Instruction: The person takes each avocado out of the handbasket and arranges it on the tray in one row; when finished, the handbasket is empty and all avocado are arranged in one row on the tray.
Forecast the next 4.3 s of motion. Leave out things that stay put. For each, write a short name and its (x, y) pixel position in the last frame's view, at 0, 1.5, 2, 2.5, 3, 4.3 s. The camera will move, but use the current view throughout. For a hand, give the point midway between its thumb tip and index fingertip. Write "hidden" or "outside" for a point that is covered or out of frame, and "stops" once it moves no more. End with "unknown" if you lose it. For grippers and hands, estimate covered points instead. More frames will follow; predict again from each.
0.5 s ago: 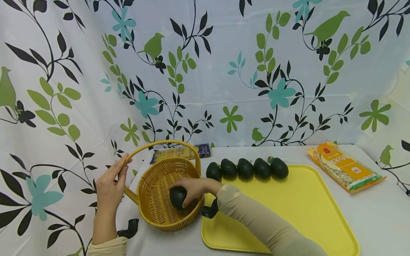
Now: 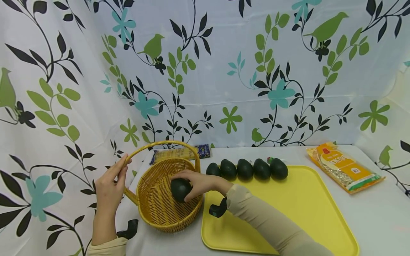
dark green avocado: (181, 189) (238, 155) (275, 144) (298, 145) (303, 158) (296, 169)
right hand: (174, 189) (233, 154) (270, 143) (290, 142) (296, 155) (289, 167)

